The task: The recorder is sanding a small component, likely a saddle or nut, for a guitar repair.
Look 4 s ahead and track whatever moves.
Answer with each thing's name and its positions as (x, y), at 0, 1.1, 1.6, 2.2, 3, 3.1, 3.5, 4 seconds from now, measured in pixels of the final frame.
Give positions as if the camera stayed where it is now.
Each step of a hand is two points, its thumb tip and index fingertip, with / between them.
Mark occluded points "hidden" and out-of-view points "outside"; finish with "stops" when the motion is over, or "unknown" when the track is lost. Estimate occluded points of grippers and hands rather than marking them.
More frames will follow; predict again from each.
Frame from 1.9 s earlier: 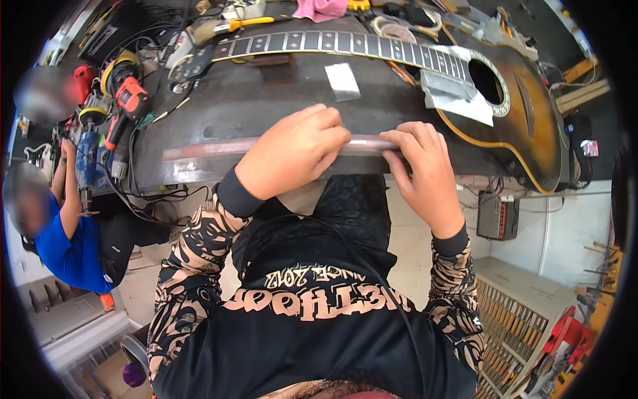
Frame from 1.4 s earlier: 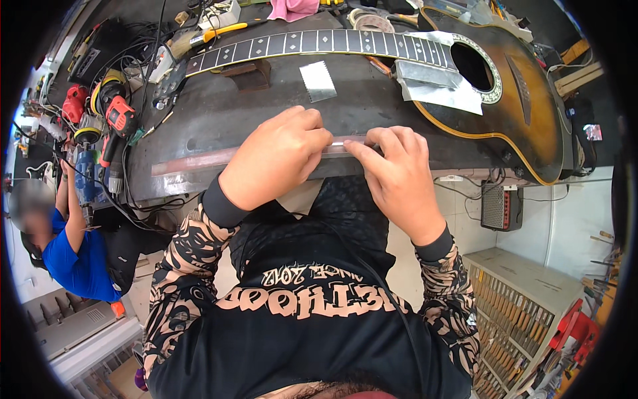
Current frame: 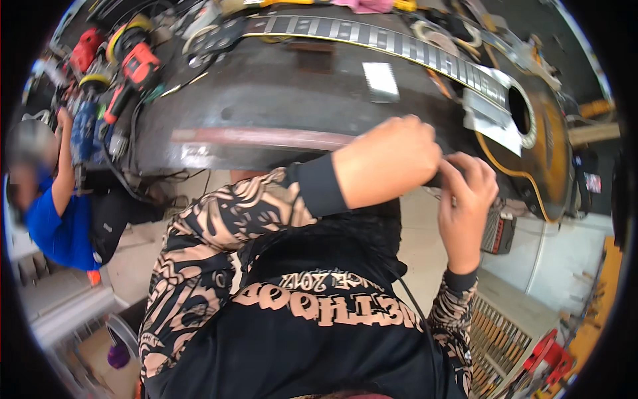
small white guitar saddle: hidden (433, 157) (220, 137) (271, 138) (345, 143) (337, 141) (305, 133) hidden
left hand: (409, 165)/(408, 158) (395, 159)/(399, 153) (206, 151)/(211, 135) (414, 162)/(412, 157) (320, 151)/(324, 143) (381, 157)/(381, 150) (290, 141)/(295, 129) (378, 151)/(379, 145)
right hand: (445, 181)/(437, 160) (437, 179)/(430, 158) (243, 166)/(244, 155) (446, 180)/(439, 156) (370, 169)/(358, 148) (420, 173)/(411, 152) (332, 161)/(323, 140) (409, 163)/(406, 147)

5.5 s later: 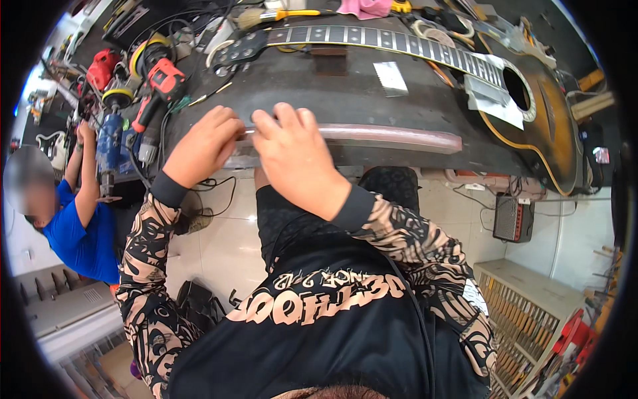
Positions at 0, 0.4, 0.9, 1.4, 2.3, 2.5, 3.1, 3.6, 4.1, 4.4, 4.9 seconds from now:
small white guitar saddle: (249, 131) (235, 137) (217, 146) (276, 177) (305, 163) (307, 160) (300, 167) (317, 176) (542, 133) (551, 118) (546, 114)
left hand: (236, 144)/(244, 131) (413, 146)/(415, 141) (207, 155)/(208, 147) (271, 169)/(270, 171) (301, 176)/(301, 162) (302, 173)/(306, 154) (281, 156)/(289, 157) (319, 178)/(323, 169) (396, 177)/(403, 173) (391, 188)/(399, 181) (386, 189)/(397, 181)
right hand: (273, 153)/(269, 140) (450, 164)/(438, 140) (240, 168)/(233, 152) (276, 182)/(276, 173) (309, 186)/(319, 178) (315, 183)/(324, 176) (325, 195)/(327, 184) (341, 192)/(340, 182) (542, 147)/(544, 146) (553, 129)/(554, 126) (550, 125)/(550, 121)

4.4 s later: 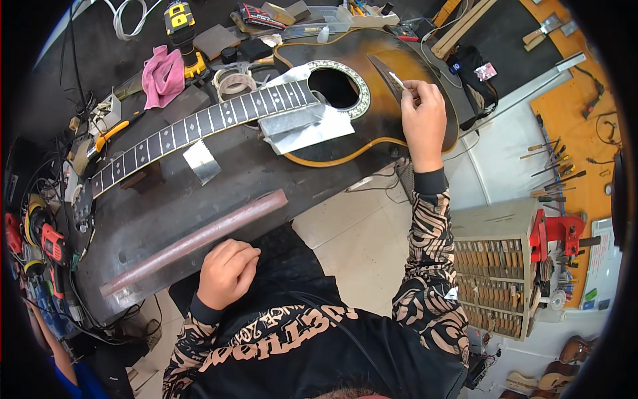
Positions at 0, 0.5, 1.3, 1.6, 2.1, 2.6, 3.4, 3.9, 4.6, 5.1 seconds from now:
left hand: (254, 260)/(255, 252) (251, 261)/(253, 253) (251, 262)/(254, 254) (251, 262)/(255, 254) (251, 262)/(255, 255) (253, 262)/(255, 254) (258, 265)/(260, 252) (269, 240)/(263, 243) (274, 247)/(272, 244) (253, 253)/(256, 247)
right hand: (406, 92)/(406, 89) (402, 90)/(400, 86) (402, 91)/(393, 78) (400, 90)/(390, 77) (404, 92)/(394, 82) (398, 79)/(390, 72) (386, 71)/(376, 64) (393, 66)/(391, 61) (412, 73)/(405, 64) (400, 81)/(396, 78)

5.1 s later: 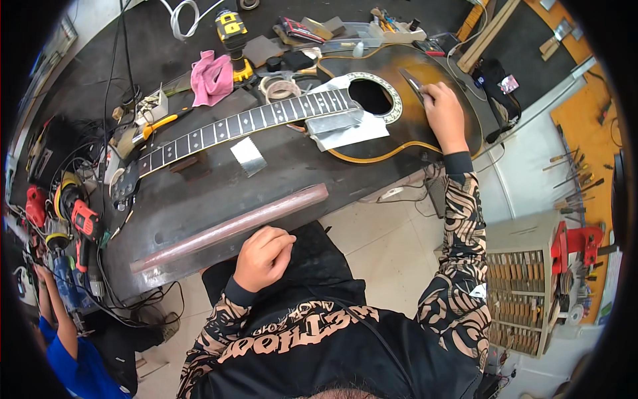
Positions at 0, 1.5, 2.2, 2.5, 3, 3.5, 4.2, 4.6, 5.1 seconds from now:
small white guitar saddle: (417, 90) (260, 201) (236, 234) (251, 232) (285, 203) (285, 204) (159, 259) (224, 232) (269, 213)
left hand: (289, 246)/(292, 239) (256, 215)/(261, 201) (237, 231)/(239, 225) (247, 232)/(251, 225) (264, 216)/(271, 208) (269, 216)/(274, 208) (153, 272)/(152, 260) (210, 248)/(211, 238) (251, 232)/(252, 223)
right hand: (427, 93)/(423, 91) (261, 208)/(264, 205) (238, 234)/(231, 228) (250, 237)/(247, 229) (302, 206)/(296, 199) (311, 213)/(295, 205) (177, 271)/(175, 266) (246, 244)/(242, 239) (292, 224)/(277, 219)

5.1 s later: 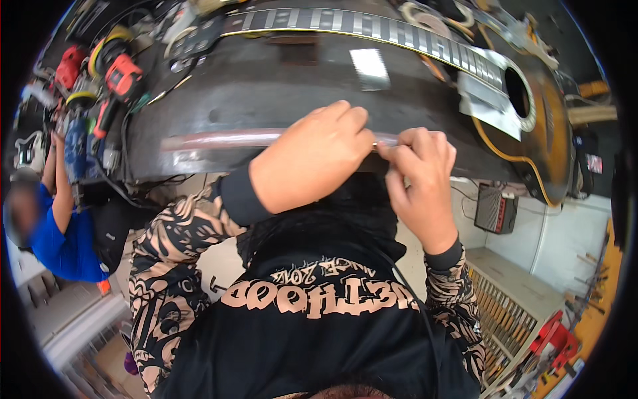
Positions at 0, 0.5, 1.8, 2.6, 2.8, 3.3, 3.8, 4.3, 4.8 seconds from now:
small white guitar saddle: (379, 143) (225, 138) hidden (316, 135) (286, 133) (205, 135) (216, 131) (227, 126) (208, 148)
left hand: (347, 153)/(357, 145) (206, 151)/(213, 138) (376, 159)/(380, 150) (292, 147)/(304, 133) (411, 156)/(414, 150) (197, 155)/(204, 137) (411, 153)/(413, 147) (213, 151)/(223, 135) (356, 150)/(361, 142)
right hand: (395, 167)/(385, 153) (239, 161)/(243, 152) (407, 172)/(402, 156) (331, 154)/(333, 149) (440, 169)/(435, 157) (223, 162)/(224, 155) (441, 162)/(440, 159) (244, 156)/(248, 153) (388, 163)/(388, 155)

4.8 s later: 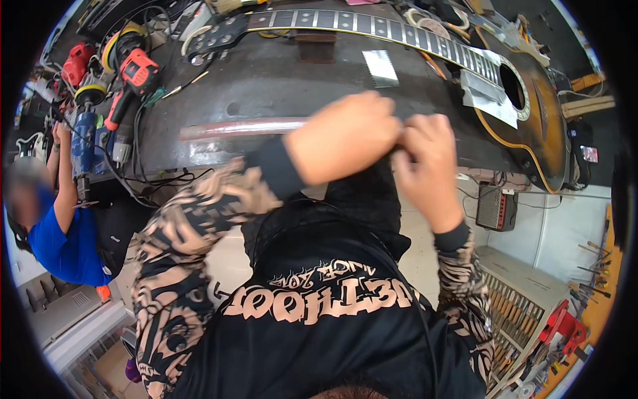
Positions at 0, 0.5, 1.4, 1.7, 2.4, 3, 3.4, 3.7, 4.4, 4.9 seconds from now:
small white guitar saddle: (229, 138) (210, 160) (331, 184) (379, 159) (415, 134) (227, 132) (275, 129) (312, 128) (305, 128) (301, 127)
left hand: (370, 141)/(375, 134) (205, 162)/(200, 158) (325, 171)/(323, 172) (355, 162)/(363, 156) (394, 141)/(403, 132) (210, 147)/(224, 128) (402, 147)/(406, 139) (283, 143)/(298, 128) (390, 142)/(394, 132) (276, 140)/(288, 128)
right hand: (400, 152)/(401, 144) (225, 168)/(216, 144) (327, 190)/(340, 186) (372, 163)/(389, 156) (428, 151)/(426, 138) (259, 158)/(246, 136) (442, 164)/(427, 140) (341, 164)/(326, 135) (434, 157)/(420, 133) (331, 151)/(318, 133)

